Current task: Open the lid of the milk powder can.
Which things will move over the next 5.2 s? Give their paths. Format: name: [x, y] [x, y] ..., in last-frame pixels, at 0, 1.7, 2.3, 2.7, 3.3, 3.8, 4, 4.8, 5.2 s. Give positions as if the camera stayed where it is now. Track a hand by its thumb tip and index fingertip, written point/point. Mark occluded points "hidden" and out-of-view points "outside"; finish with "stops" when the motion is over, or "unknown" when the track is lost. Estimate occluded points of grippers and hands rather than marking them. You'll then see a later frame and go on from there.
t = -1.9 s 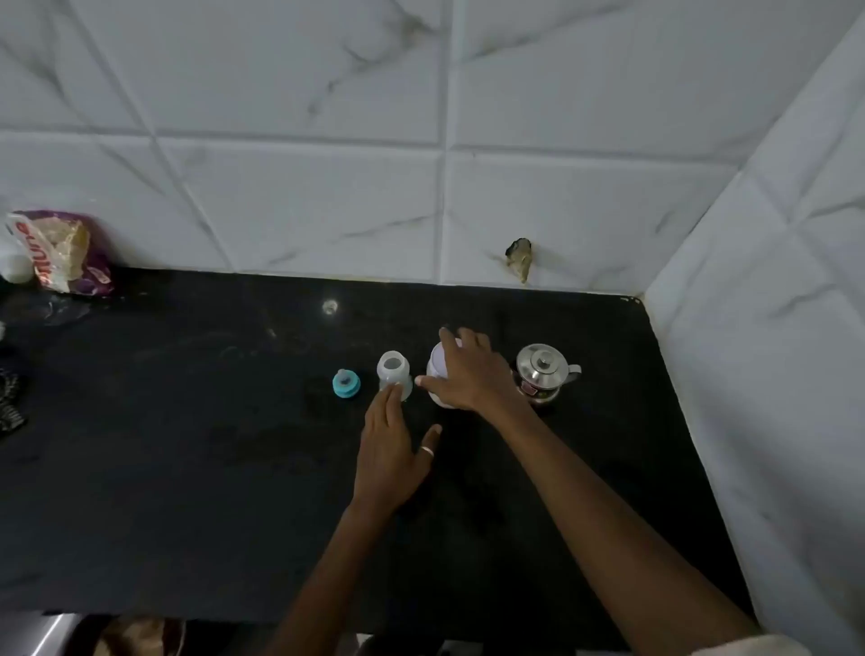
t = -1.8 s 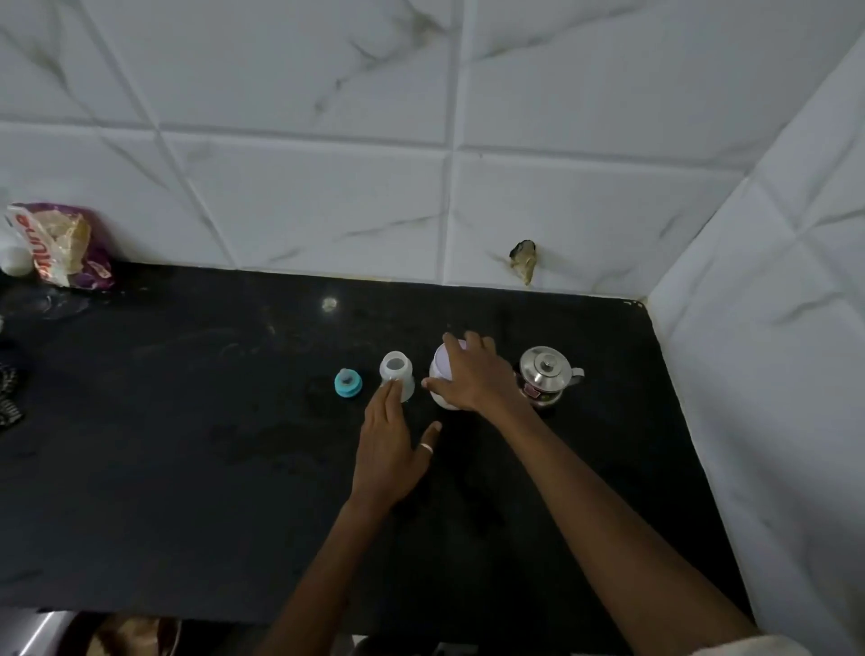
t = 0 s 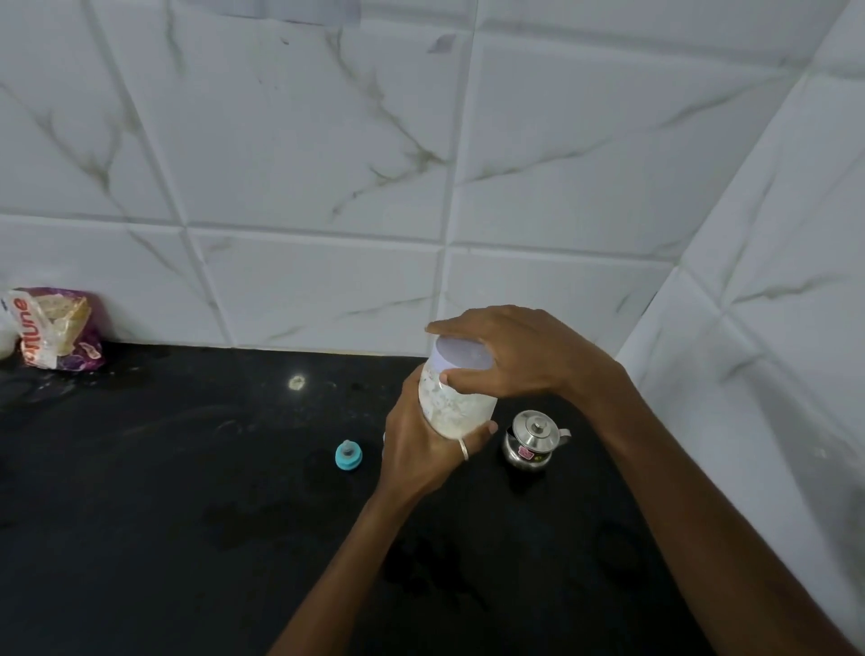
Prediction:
clear jar of milk powder: [454, 398] [441, 393] [437, 394] [436, 395] [433, 396] [430, 397] [428, 398] [424, 386] [423, 400]
round lavender lid: [462, 356] [449, 345] [447, 350] [451, 341] [445, 343] [438, 347] [441, 345] [465, 325] [509, 376]
left hand: [491, 430]/[450, 385] [450, 410]/[418, 373] [475, 415]/[426, 358] [392, 433]/[379, 402] unknown
right hand: [442, 373]/[427, 324] [419, 356]/[432, 309] [439, 372]/[422, 326] [412, 344]/[461, 324] [406, 346]/[457, 317] [409, 357]/[433, 309] [397, 349]/[459, 326] [444, 338]/[462, 285] [488, 388]/[514, 345]

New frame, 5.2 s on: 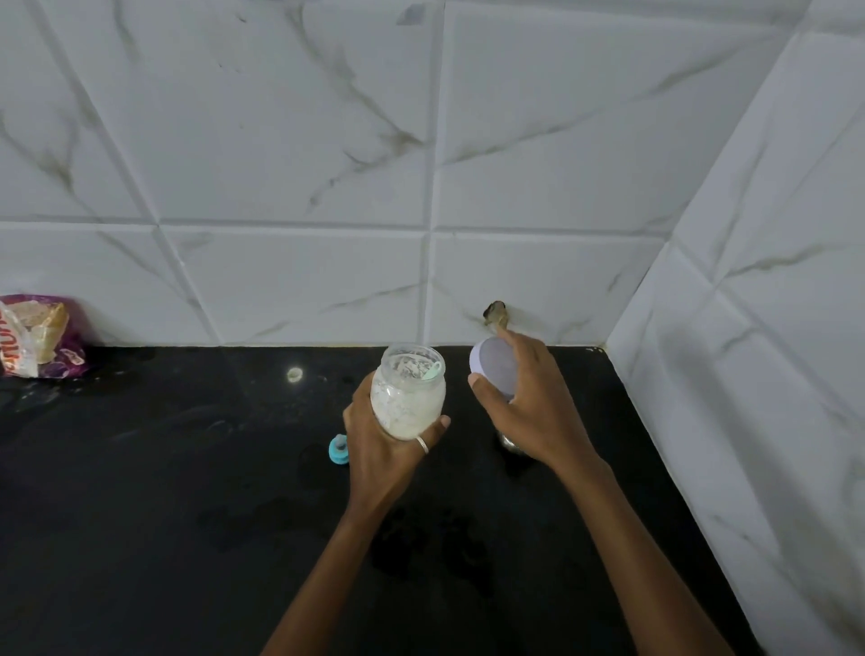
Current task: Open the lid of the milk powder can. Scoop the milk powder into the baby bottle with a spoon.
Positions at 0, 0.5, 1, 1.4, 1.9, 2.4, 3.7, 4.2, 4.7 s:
clear jar of milk powder: [408, 394] [413, 423] [423, 441] [426, 430] [425, 429] [417, 426] [415, 427] [416, 424] [425, 426]
round lavender lid: [495, 365] [477, 462] [477, 491] stops
pale green measuring spoon: [432, 371] [435, 406] [444, 431] [446, 421] [446, 422] [437, 411] [436, 432] [454, 407] [479, 395]
left hand: [450, 421]/[406, 371] [447, 452]/[402, 400] [458, 470]/[410, 421] [459, 460]/[413, 408] [452, 456]/[413, 402] [438, 458]/[389, 401] [425, 468]/[387, 396] [435, 459]/[391, 401] [453, 459]/[426, 417]
right hand: [475, 378]/[501, 332] [461, 477]/[484, 438] [458, 509]/[482, 467] [466, 438]/[481, 418] [448, 412]/[446, 395] [464, 424]/[450, 408] [447, 429]/[438, 422] [487, 404]/[484, 397] [512, 398]/[509, 391]

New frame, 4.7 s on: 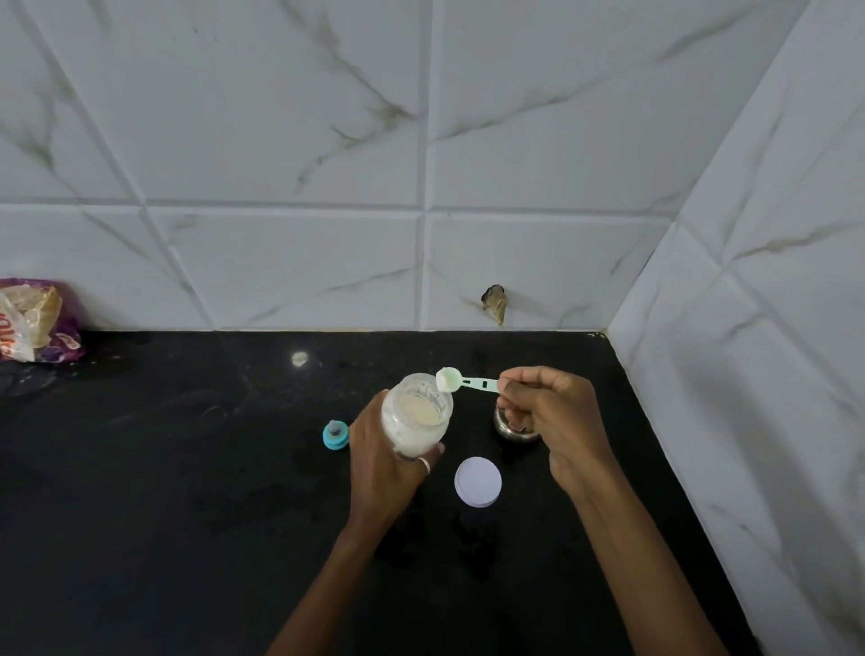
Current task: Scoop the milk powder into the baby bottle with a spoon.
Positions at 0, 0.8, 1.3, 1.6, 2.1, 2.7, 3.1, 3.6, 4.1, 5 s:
clear jar of milk powder: [415, 414] [452, 409] stops
pale green measuring spoon: [469, 383] [500, 367] [487, 362] [462, 360] [442, 376] [433, 385] [434, 310] [422, 262] [409, 266] [384, 281]
clear plastic baby bottle: [382, 418] [382, 418] [382, 418] [382, 418] [382, 418] [381, 418] [370, 364] [374, 321] [375, 315] [361, 318]
left hand: [444, 447]/[416, 404] [478, 439]/[457, 407] [471, 448]/[414, 406] [440, 484]/[401, 447] [395, 448]/[354, 410] [396, 431]/[378, 403] [396, 374]/[367, 346] [402, 332]/[363, 288] [403, 325]/[358, 279] [391, 324]/[349, 281]
right hand: [503, 386]/[500, 379] [528, 377]/[527, 367] [516, 371]/[515, 361] [492, 369]/[490, 360] [470, 386]/[468, 377] [461, 396]/[459, 388] [470, 317]/[470, 311] [469, 264]/[466, 257] [457, 255]/[451, 248] [452, 297]/[426, 282]

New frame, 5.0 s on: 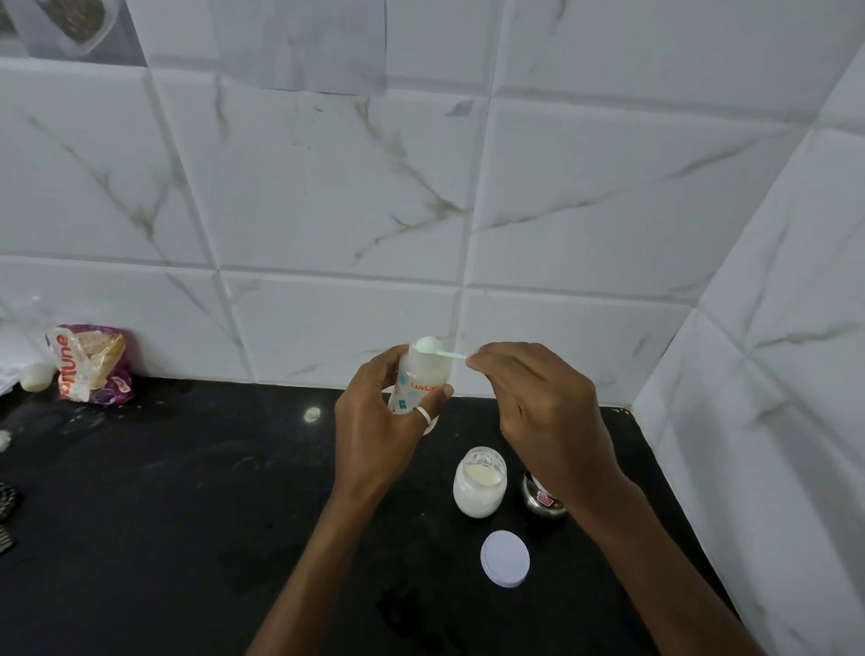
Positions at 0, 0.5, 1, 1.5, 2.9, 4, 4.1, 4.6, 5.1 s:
pale green measuring spoon: [445, 353] [444, 354] [440, 358] [439, 361] [499, 449] [483, 465] stops
clear plastic baby bottle: [419, 384] [420, 385] [420, 387] [416, 393] [436, 479] [444, 498] [449, 494] [478, 489] [483, 501]
left hand: [444, 391]/[409, 349] [446, 391]/[410, 350] [444, 396]/[408, 354] [441, 400]/[405, 359] [456, 501]/[432, 460] [463, 520]/[439, 480] [468, 516]/[446, 475] [499, 512]/[476, 467] [502, 524]/[481, 480]
right hand: [504, 371]/[482, 357] [506, 371]/[481, 360] [506, 369]/[476, 366] [502, 377]/[476, 367] [524, 436]/[518, 431] [494, 449]/[491, 438] [498, 439]/[498, 435] [579, 441]/[577, 452] [572, 456]/[577, 485]

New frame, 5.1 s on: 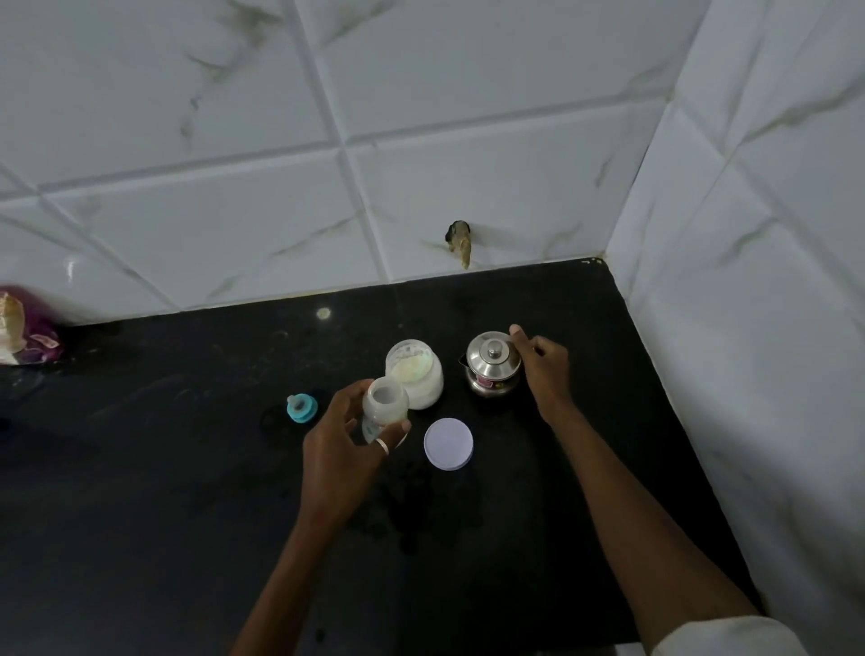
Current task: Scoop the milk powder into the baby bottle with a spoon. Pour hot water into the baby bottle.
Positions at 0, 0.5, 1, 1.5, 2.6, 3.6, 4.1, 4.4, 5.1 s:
clear plastic baby bottle: [384, 408] [376, 429] [357, 424] [275, 388] [47, 246] [89, 248] [80, 251] [74, 254] [85, 260]
small steel kettle: [492, 364] [491, 366] [467, 374] [333, 366] outside outside outside outside outside
left hand: [406, 429]/[378, 387] [399, 449]/[368, 405] [383, 441]/[350, 399] [305, 403]/[269, 365] [55, 250]/[20, 170] [121, 252]/[50, 185] [99, 260]/[51, 188] [103, 263]/[39, 192] [114, 263]/[50, 195]
right hand: [512, 331]/[519, 361] [512, 328]/[521, 358] [498, 311]/[510, 351] [409, 253]/[412, 303] outside/[142, 29] outside outside outside outside

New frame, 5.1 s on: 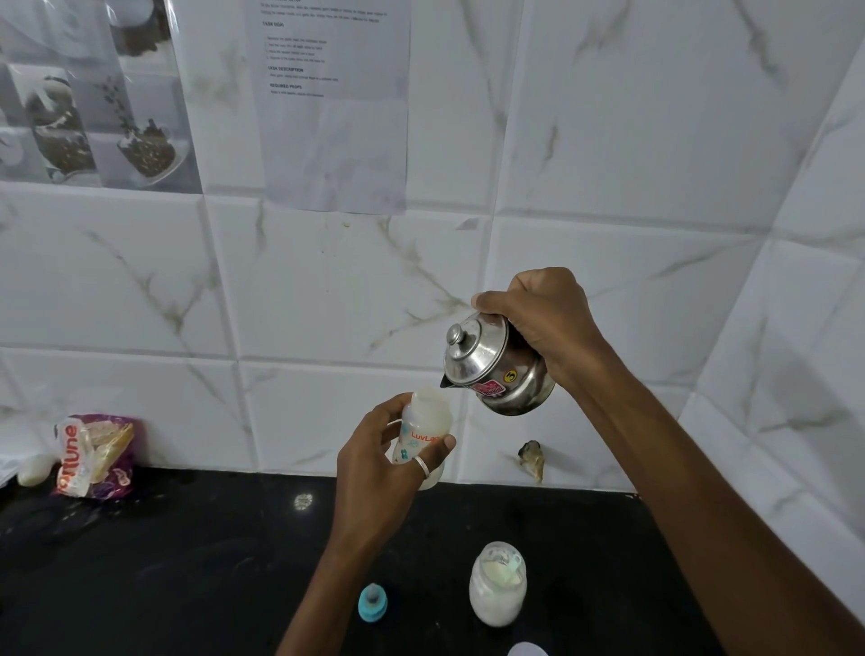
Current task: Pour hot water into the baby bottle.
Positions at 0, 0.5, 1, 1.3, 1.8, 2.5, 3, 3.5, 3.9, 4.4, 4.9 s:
right hand: [478, 302]/[516, 315] [472, 298]/[509, 309] [472, 288]/[514, 308] [473, 277]/[522, 306] [468, 284]/[516, 311] [467, 301]/[505, 316] stops

